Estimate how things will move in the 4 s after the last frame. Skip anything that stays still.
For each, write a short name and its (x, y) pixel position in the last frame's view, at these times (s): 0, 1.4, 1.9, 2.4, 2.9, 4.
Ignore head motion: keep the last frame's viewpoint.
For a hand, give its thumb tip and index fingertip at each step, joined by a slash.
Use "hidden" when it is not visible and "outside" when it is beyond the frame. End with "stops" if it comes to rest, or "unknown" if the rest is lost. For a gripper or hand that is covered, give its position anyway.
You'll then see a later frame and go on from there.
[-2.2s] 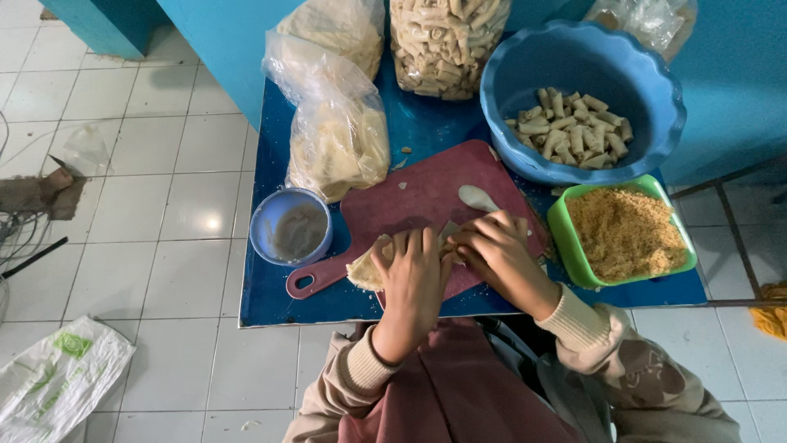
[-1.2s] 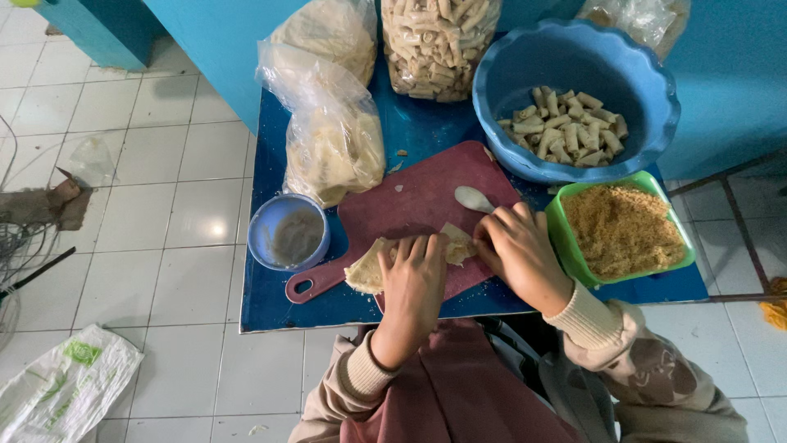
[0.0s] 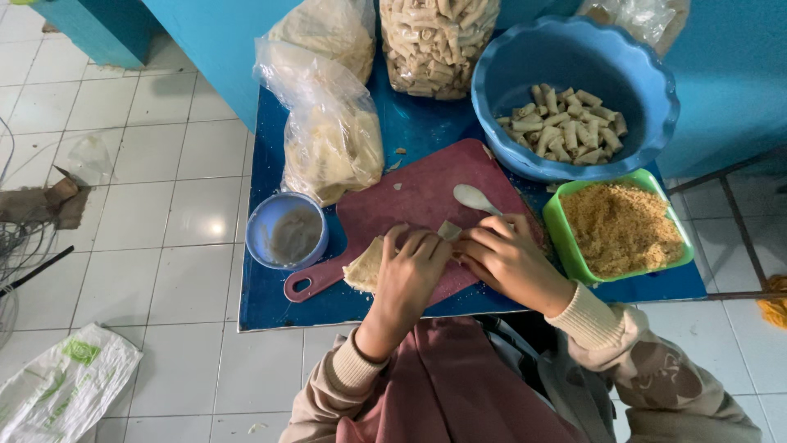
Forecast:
thin pastry wrapper for a small roll: (450, 237) (451, 236) (452, 231) (442, 227) (451, 217) hidden
stack of pale pastry wrappers: (366, 267) (366, 267) (366, 267) (366, 267) (402, 264) (391, 255)
left hand: (440, 261)/(447, 245) (445, 248)/(444, 228) (442, 240)/(445, 228) (427, 242)/(430, 209) (393, 258)/(397, 237) (396, 266)/(397, 259)
right hand: (462, 263)/(455, 248) (464, 251)/(458, 235) (472, 238)/(463, 222) (461, 248)/(451, 218) (457, 222)/(456, 208) (436, 271)/(429, 257)

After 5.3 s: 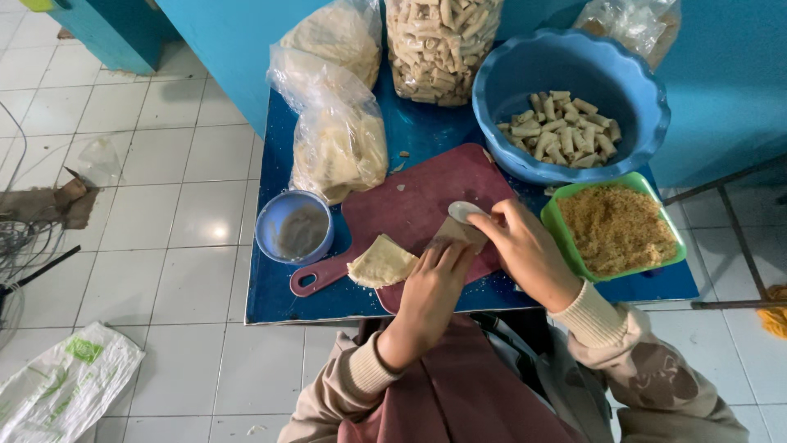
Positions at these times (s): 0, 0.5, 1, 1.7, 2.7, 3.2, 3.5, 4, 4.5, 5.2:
white plastic spoon: (467, 214) (466, 209) (466, 201) (476, 196) stops
left hand: (459, 274)/(474, 243) (458, 277)/(475, 245) (458, 275)/(473, 248) (454, 276)/(463, 260) (436, 251)/(424, 240) (454, 259)/(429, 234) (450, 257)/(432, 230) (448, 253)/(442, 242) (451, 252)/(442, 243) (445, 246)/(444, 245)
right hand: (497, 238)/(473, 216) (484, 233)/(464, 212) (482, 222)/(470, 209) (583, 235)/(575, 213) (522, 225)/(525, 226) (459, 252)/(458, 239) (460, 245)/(460, 235) (476, 243)/(483, 236) (461, 258)/(463, 239) (463, 263)/(459, 244)

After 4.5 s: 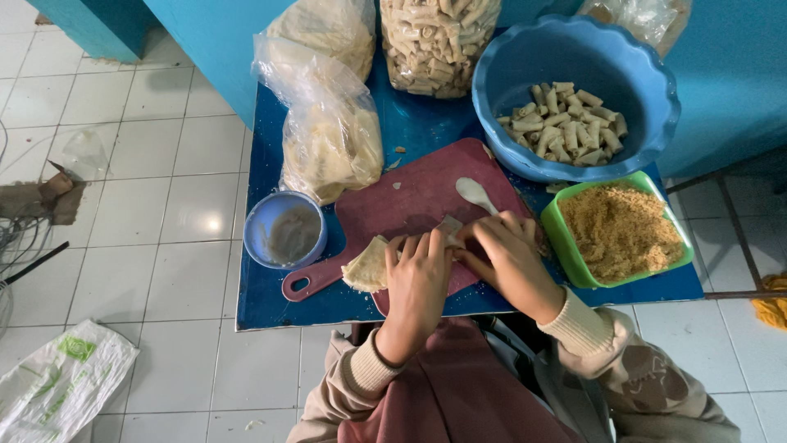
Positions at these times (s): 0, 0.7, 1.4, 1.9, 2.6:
left hand: (449, 250)/(440, 240) (443, 243)/(441, 242) (444, 234)/(443, 230) (443, 238)/(441, 210) (433, 252)/(434, 218)

